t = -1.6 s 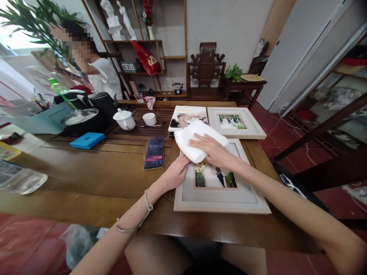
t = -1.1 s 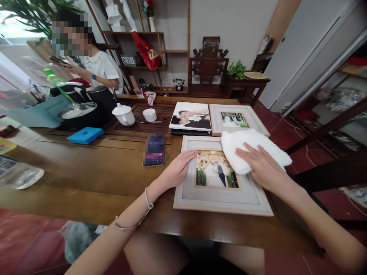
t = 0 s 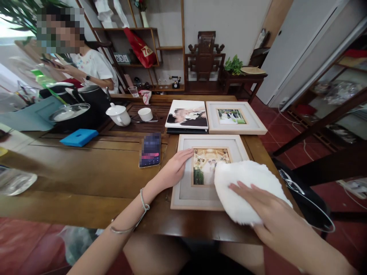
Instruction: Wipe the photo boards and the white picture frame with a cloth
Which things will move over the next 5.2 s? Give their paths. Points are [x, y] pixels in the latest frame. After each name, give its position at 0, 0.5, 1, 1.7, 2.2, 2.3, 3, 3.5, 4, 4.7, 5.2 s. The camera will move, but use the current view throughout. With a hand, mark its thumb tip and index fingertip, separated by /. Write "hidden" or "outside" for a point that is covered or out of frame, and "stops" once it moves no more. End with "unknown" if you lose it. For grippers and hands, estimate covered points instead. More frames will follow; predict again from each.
white fluffy cloth: [251, 191] [240, 158] [241, 155] [240, 170] [225, 192] [231, 199] [253, 214] [258, 182] [239, 152] [249, 143] [248, 165]
right hand: [260, 217]/[228, 187] [234, 175]/[217, 156] [235, 166]/[221, 149] [242, 185]/[217, 168] [219, 208]/[198, 186] [225, 216]/[201, 194] [257, 237]/[222, 215] [262, 205]/[235, 180] [234, 157]/[224, 145] [244, 157]/[227, 144] [246, 180]/[226, 162]

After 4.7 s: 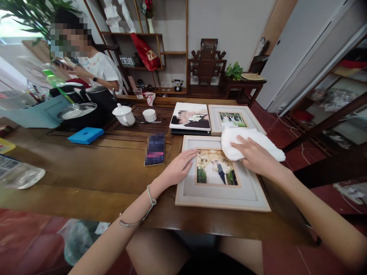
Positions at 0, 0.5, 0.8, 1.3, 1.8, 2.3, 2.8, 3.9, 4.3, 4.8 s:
white fluffy cloth: [249, 144] [248, 165] [243, 149] [244, 157] [242, 190] [232, 158] [232, 174] [251, 173] [271, 149] [262, 190]
right hand: [245, 158]/[229, 145] [246, 179]/[228, 162] [235, 161]/[226, 149] [245, 169]/[227, 156] [238, 202]/[214, 191] [222, 173]/[213, 158] [223, 190]/[210, 173] [261, 193]/[237, 173] [287, 161]/[273, 143] [272, 212]/[240, 186]

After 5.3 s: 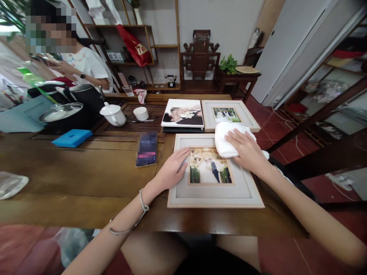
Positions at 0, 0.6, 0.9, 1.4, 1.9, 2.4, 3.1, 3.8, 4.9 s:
white fluffy cloth: [236, 141] [244, 175] [233, 135] [246, 199] [227, 145] [254, 186] [213, 205] [251, 174] [237, 141]
right hand: [236, 154]/[226, 139] [261, 192]/[231, 173] [230, 148]/[221, 133] [250, 221]/[217, 195] [220, 160]/[208, 144] [272, 205]/[233, 191] [201, 225]/[185, 203] [245, 192]/[225, 172] [242, 152]/[222, 146]

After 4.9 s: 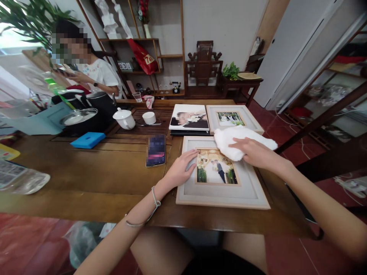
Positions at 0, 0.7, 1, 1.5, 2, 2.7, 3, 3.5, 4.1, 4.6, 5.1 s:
white fluffy cloth: [241, 142] [241, 156] [241, 160] [241, 145] [246, 196] [215, 164] [220, 194] [249, 157] [264, 196] [241, 141] [250, 188]
right hand: [245, 153]/[226, 147] [240, 166]/[223, 152] [242, 178]/[222, 161] [245, 160]/[225, 146] [257, 215]/[219, 191] [207, 180]/[198, 161] [217, 217]/[195, 192] [258, 172]/[233, 157] [289, 217]/[246, 191] [240, 154]/[226, 142] [267, 208]/[233, 185]

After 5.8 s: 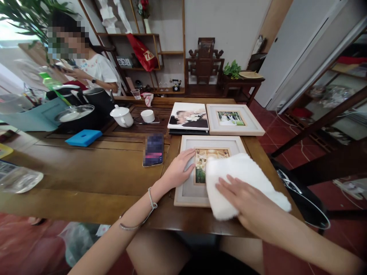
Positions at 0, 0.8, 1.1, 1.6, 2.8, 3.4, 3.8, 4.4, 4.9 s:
white fluffy cloth: [242, 186] [231, 144] [238, 194] [237, 163] [242, 142] [252, 183] [242, 142] [244, 142] [204, 140]
right hand: [243, 204]/[216, 185] [227, 157]/[214, 145] [244, 211]/[212, 194] [226, 173]/[218, 162] [247, 158]/[231, 143] [272, 196]/[237, 180] [241, 155]/[226, 143] [250, 152]/[228, 143] [207, 151]/[191, 145]

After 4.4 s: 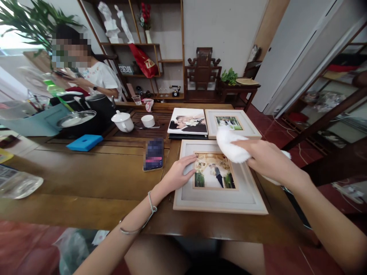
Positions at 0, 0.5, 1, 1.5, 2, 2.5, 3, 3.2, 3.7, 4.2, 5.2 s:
white fluffy cloth: [241, 146] [203, 144] [241, 148] [243, 167] [239, 164] [235, 149] [243, 187] [241, 153] [243, 181] [242, 149] [237, 145]
right hand: [247, 155]/[226, 147] [206, 155]/[190, 149] [247, 163]/[227, 151] [241, 182]/[223, 162] [240, 183]/[220, 165] [247, 161]/[235, 152] [256, 205]/[226, 182] [243, 168]/[228, 151] [250, 203]/[222, 180] [238, 162]/[227, 145] [234, 155]/[222, 141]

